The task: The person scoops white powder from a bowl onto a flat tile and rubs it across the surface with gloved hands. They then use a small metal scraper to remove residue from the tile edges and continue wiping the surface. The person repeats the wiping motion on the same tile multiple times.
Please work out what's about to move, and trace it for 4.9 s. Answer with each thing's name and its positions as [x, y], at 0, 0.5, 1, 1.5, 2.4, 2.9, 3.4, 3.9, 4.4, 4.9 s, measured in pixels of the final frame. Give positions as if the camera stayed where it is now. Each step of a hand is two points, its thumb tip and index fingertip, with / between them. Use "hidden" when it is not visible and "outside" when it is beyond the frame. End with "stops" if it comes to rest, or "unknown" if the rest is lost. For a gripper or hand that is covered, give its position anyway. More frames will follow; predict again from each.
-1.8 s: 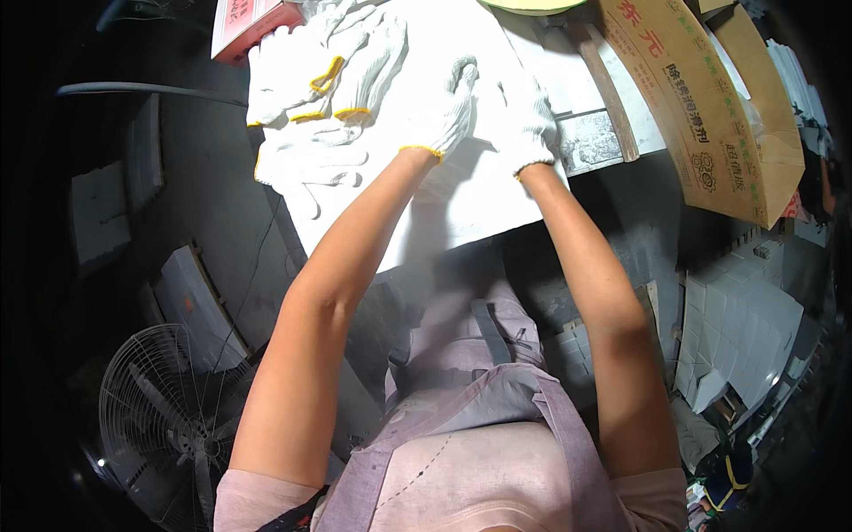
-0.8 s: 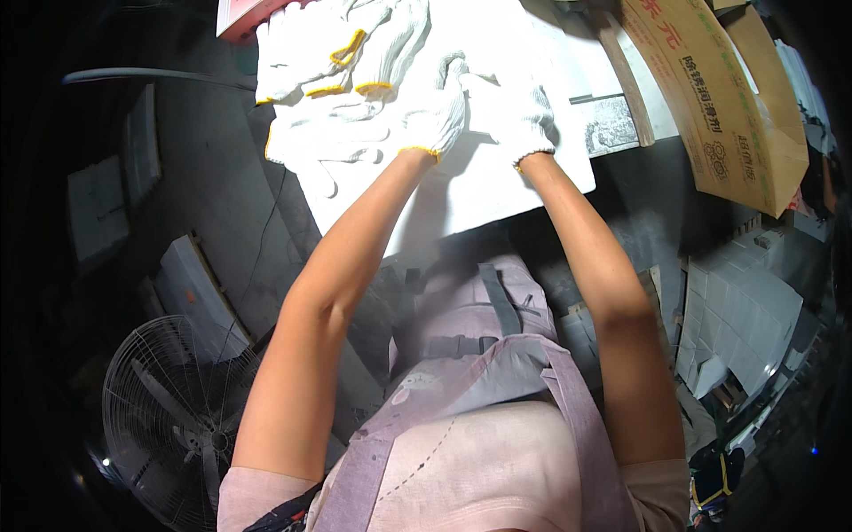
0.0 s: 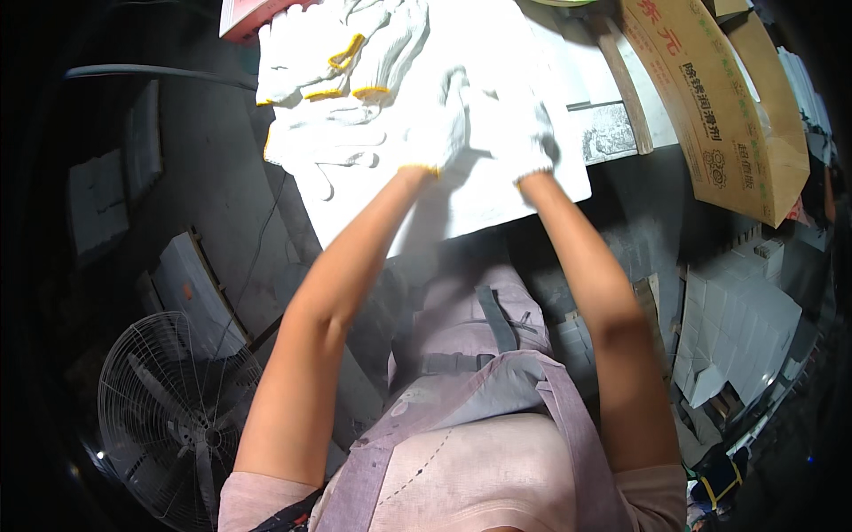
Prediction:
white rectangular block: [482, 122] [495, 120] [520, 168] [513, 141] [501, 104] [507, 113] [505, 109] [511, 110] [449, 76] [299, 230]
small metal scraper: hidden hidden hidden hidden outside outside outside [528, 211] [488, 212] [460, 188]
left hand: [460, 84]/[459, 76] [476, 76]/[477, 68] [504, 132]/[511, 112] [491, 100]/[489, 87] [481, 81]/[479, 64] [482, 76]/[482, 69] [483, 68]/[480, 73] [517, 147]/[519, 70] [505, 95]/[412, 40] [320, 232]/[253, 204]
right hand: [464, 96]/[477, 88] [482, 87]/[499, 86] [511, 148]/[520, 135] [490, 105]/[499, 93] [490, 80]/[505, 75] outside outside [556, 214]/[537, 198] [512, 211]/[495, 194] [492, 196]/[465, 185]

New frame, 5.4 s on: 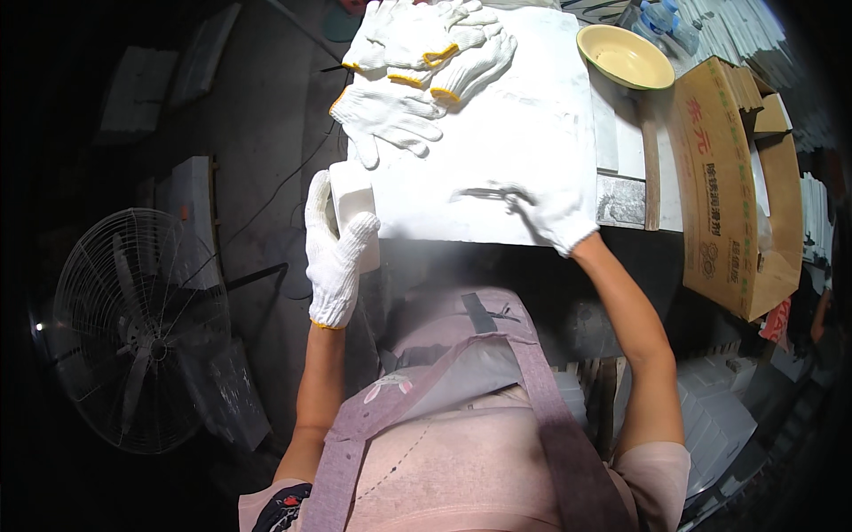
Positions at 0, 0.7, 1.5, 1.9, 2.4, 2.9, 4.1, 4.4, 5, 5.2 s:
white rectangular block: [354, 207] [378, 228] [552, 176] [537, 176] [533, 180] [547, 151] [533, 153] [492, 155] [506, 130] [505, 157]
small metal scraper: [485, 192] [526, 79] [517, 47] stops
left hand: [371, 215]/[325, 178] [399, 245]/[350, 206] [546, 201]/[558, 152] [548, 161]/[551, 150] [551, 134]/[550, 125] [549, 137]/[544, 130] [535, 112]/[541, 109] [483, 116]/[487, 110] [498, 100]/[502, 94] [504, 110]/[507, 102]
right hand: [516, 205]/[505, 198] [544, 89]/[546, 79] [583, 162]/[585, 143] [561, 160]/[567, 143] [546, 159]/[552, 159] [558, 133]/[559, 134] [545, 130]/[546, 113] [491, 125]/[497, 118] [509, 109]/[513, 114] [506, 121]/[523, 110]

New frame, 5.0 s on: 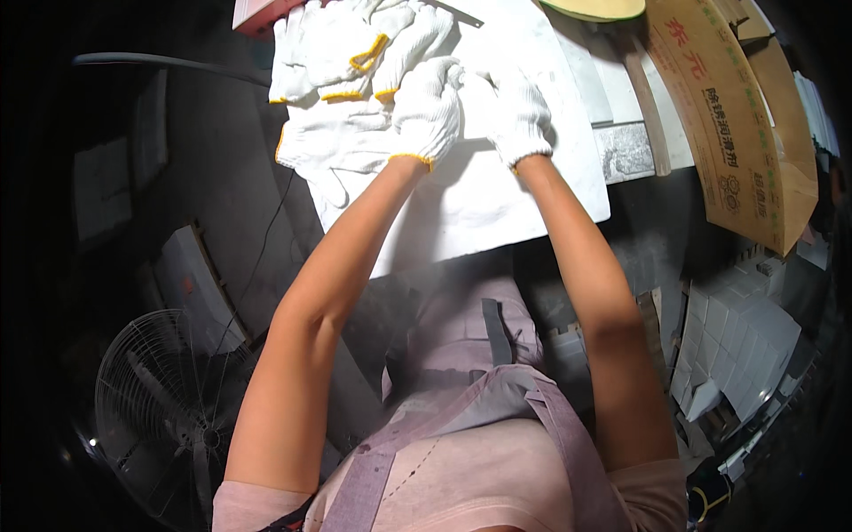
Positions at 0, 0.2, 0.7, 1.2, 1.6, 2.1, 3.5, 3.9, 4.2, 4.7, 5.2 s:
white rectangular block: [475, 110] [484, 143] [494, 117] [535, 188] [538, 143] [529, 154] [529, 164] [527, 204] [527, 156] [524, 137] [524, 166]
left hand: [454, 80]/[457, 71] [465, 90]/[465, 79] [474, 85]/[471, 79] [543, 153]/[543, 132] [521, 119]/[530, 97] [514, 108]/[510, 88] [530, 120]/[527, 110] [519, 174]/[534, 150] [511, 125]/[521, 106] [507, 105]/[507, 99] [509, 114]/[507, 98]
right hand: [470, 87]/[477, 89] [472, 102]/[486, 81] [485, 93]/[493, 83] [541, 161]/[553, 154] [530, 131]/[545, 111] [526, 110]/[546, 106] [531, 135]/[541, 123] [530, 182]/[544, 170] [517, 143]/[529, 129] [516, 117]/[525, 114] [514, 129]/[524, 127]

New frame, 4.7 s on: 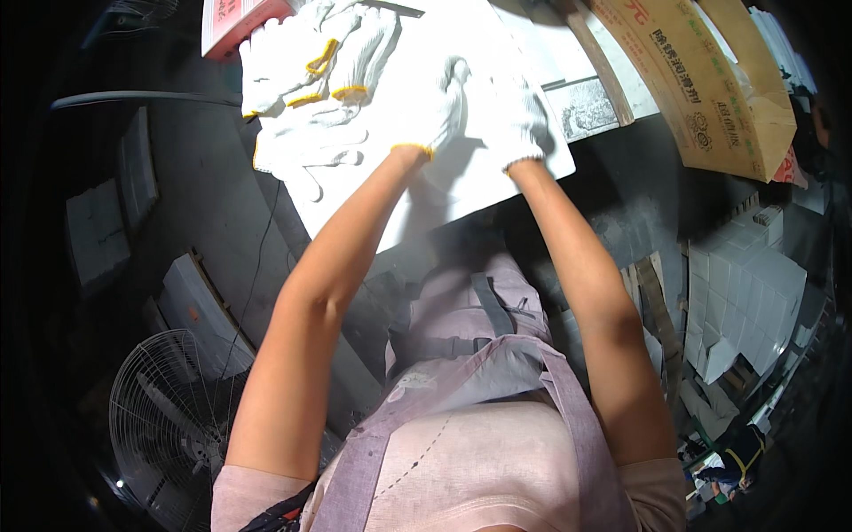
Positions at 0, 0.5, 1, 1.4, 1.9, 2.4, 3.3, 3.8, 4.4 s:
white rectangular block: [479, 110] [484, 137] [478, 121] [417, 139] [428, 131] [425, 106] [440, 123] [478, 175] [472, 122]
left hand: [458, 83]/[459, 78] [461, 91]/[459, 78] [452, 83]/[454, 80] [388, 117]/[387, 100] [388, 105]/[400, 90] [387, 103]/[399, 84] [411, 95]/[412, 89] [464, 142]/[474, 118] [449, 99]/[451, 86]
right hand: [466, 92]/[476, 89] [466, 103]/[478, 101] [462, 98]/[476, 88] [387, 128]/[398, 106] [405, 93]/[420, 90] [408, 90]/[419, 95] [420, 96]/[435, 88] [475, 148]/[480, 142] [456, 98]/[467, 86]

